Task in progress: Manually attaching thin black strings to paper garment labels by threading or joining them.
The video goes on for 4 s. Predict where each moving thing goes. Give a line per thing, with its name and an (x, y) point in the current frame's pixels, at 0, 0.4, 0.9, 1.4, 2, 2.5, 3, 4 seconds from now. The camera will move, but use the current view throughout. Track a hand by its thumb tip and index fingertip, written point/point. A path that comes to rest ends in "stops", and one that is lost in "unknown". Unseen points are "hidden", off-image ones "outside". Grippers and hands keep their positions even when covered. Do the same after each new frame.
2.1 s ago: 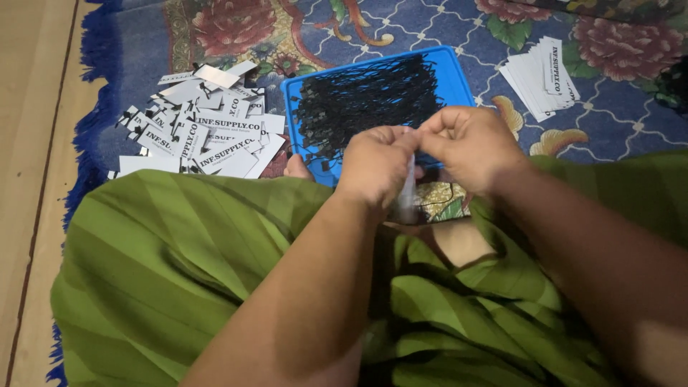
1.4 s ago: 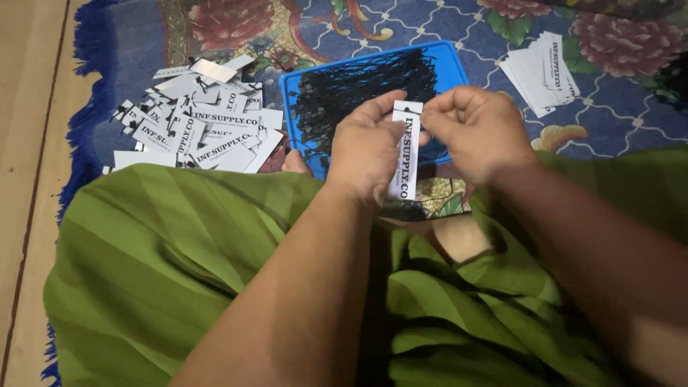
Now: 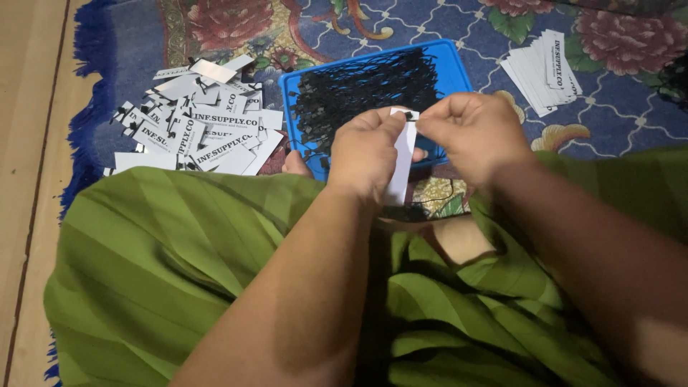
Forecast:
white printed paper label: (402, 157) (405, 153) (400, 165) (400, 157) (399, 153) (393, 170) (399, 179) (414, 147)
thin black string with clasp: (413, 117) (411, 119) (410, 130) (406, 127) (407, 119) (402, 130) hidden hidden
left hand: (396, 116)/(405, 117) (400, 114)/(407, 125) (401, 119)/(409, 136) (395, 116)/(397, 121) (403, 108)/(413, 118) (389, 116)/(400, 129) (404, 129)/(403, 131) (404, 133)/(405, 129)
right hand: (427, 125)/(424, 123) (416, 123)/(419, 124) (417, 133)/(417, 132) (417, 126)/(421, 129) (416, 124)/(417, 122) (417, 135)/(418, 134) (414, 132)/(408, 121) (428, 117)/(427, 121)

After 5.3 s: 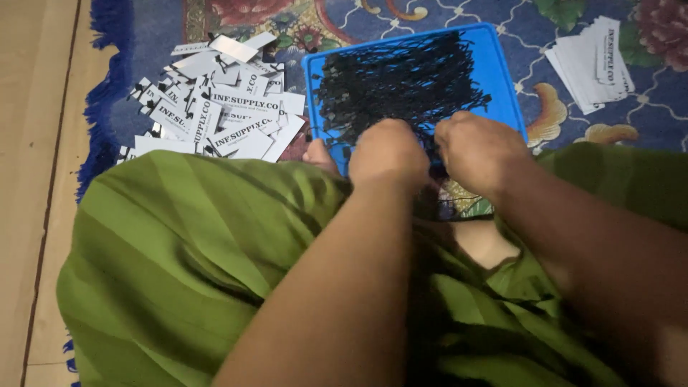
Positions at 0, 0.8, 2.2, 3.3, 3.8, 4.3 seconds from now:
fanned stack of white labels: (590, 65) (590, 65) (590, 65) (590, 65) (596, 43) (586, 59)
left hand: (404, 150)/(412, 156) (398, 125)/(407, 132) (395, 119)/(399, 119) (443, 158)/(432, 165) (435, 134)/(430, 140) (428, 136)/(423, 137)
right hand: (443, 146)/(443, 149) (434, 133)/(430, 127) (449, 137)/(436, 96) (570, 105)/(578, 85) (602, 118)/(603, 109) (584, 107)/(599, 118)

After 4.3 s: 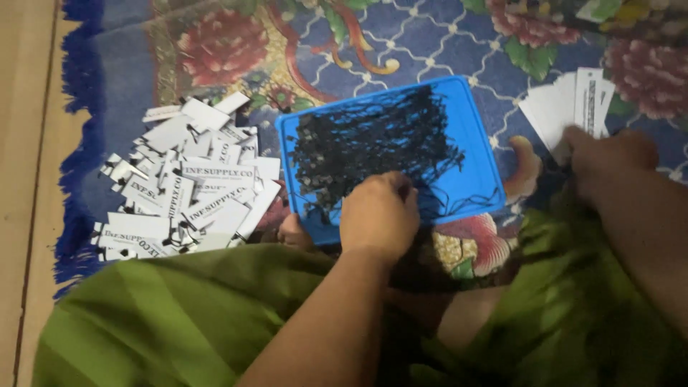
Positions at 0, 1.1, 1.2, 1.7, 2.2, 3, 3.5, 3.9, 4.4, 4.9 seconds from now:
fanned stack of white labels: (570, 110) (563, 135) (550, 140) (457, 212) (486, 207) (487, 187) (506, 208) stops
white printed paper label: hidden hidden hidden hidden (446, 205) (404, 239) (431, 250) (436, 246) (446, 250) (442, 248)
left hand: (409, 196)/(405, 194) (404, 205)/(401, 205) (409, 200)/(405, 200) (418, 195)/(397, 179) (416, 188)/(411, 192) (398, 205)/(404, 201) (420, 208)/(418, 206) (427, 212)/(436, 205) (416, 207)/(431, 201) (410, 201)/(415, 204)
right hand: (573, 143)/(589, 154) (533, 191)/(559, 186) (521, 197)/(530, 183) (457, 255)/(459, 236) (466, 245)/(468, 243) (513, 183)/(503, 186) (438, 217)/(429, 210) (440, 208)/(446, 206) (442, 215)/(437, 207) (429, 208)/(418, 198)

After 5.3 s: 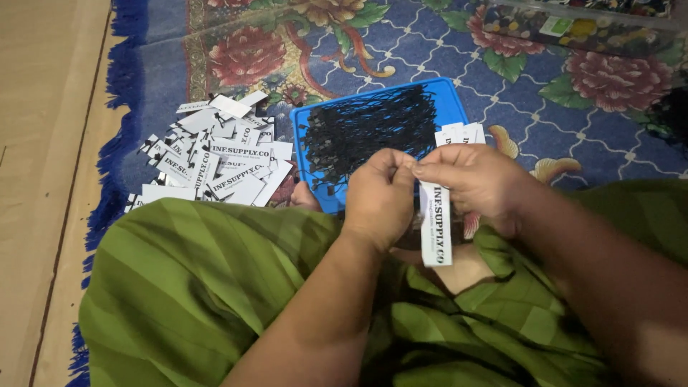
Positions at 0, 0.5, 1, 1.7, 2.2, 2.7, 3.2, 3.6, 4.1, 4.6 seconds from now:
white printed paper label: (435, 219) (428, 215) (395, 181) (403, 201) (410, 192) (403, 193) (410, 207) (406, 203) (405, 193) (408, 180)
thin black string with clasp: hidden (444, 181) (387, 141) (409, 162) (410, 164) (410, 165) (408, 171) (406, 175) (410, 156) (410, 149)
left hand: (405, 170)/(416, 172) (433, 190)/(434, 178) (381, 152)/(385, 142) (397, 168)/(400, 162) (409, 152)/(418, 162) (388, 155)/(396, 155) (405, 160)/(411, 159) (398, 158)/(402, 150) (409, 164)/(404, 146) (410, 157)/(393, 141)
right hand: (418, 170)/(419, 179) (434, 159)/(438, 165) (461, 182)/(459, 182) (420, 167)/(425, 171) (424, 161)/(424, 167) (417, 170)/(417, 172) (418, 167)/(417, 165) (417, 181)/(414, 179) (423, 160)/(420, 163) (420, 160)/(421, 160)

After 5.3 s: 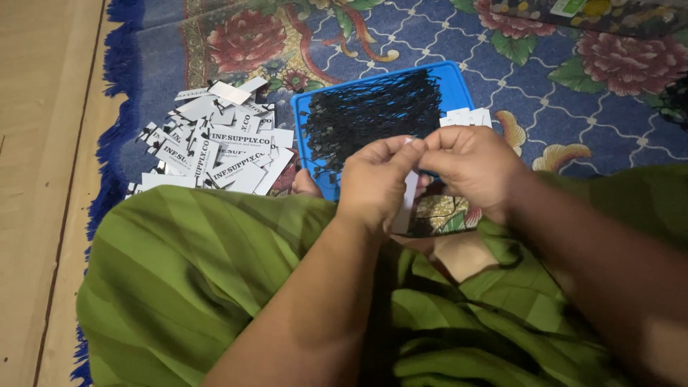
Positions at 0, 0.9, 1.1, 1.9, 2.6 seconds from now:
left hand: (415, 144)/(413, 144) (402, 142)/(399, 139) (413, 136)/(420, 151) (401, 150)/(399, 147) (418, 140)/(421, 158)

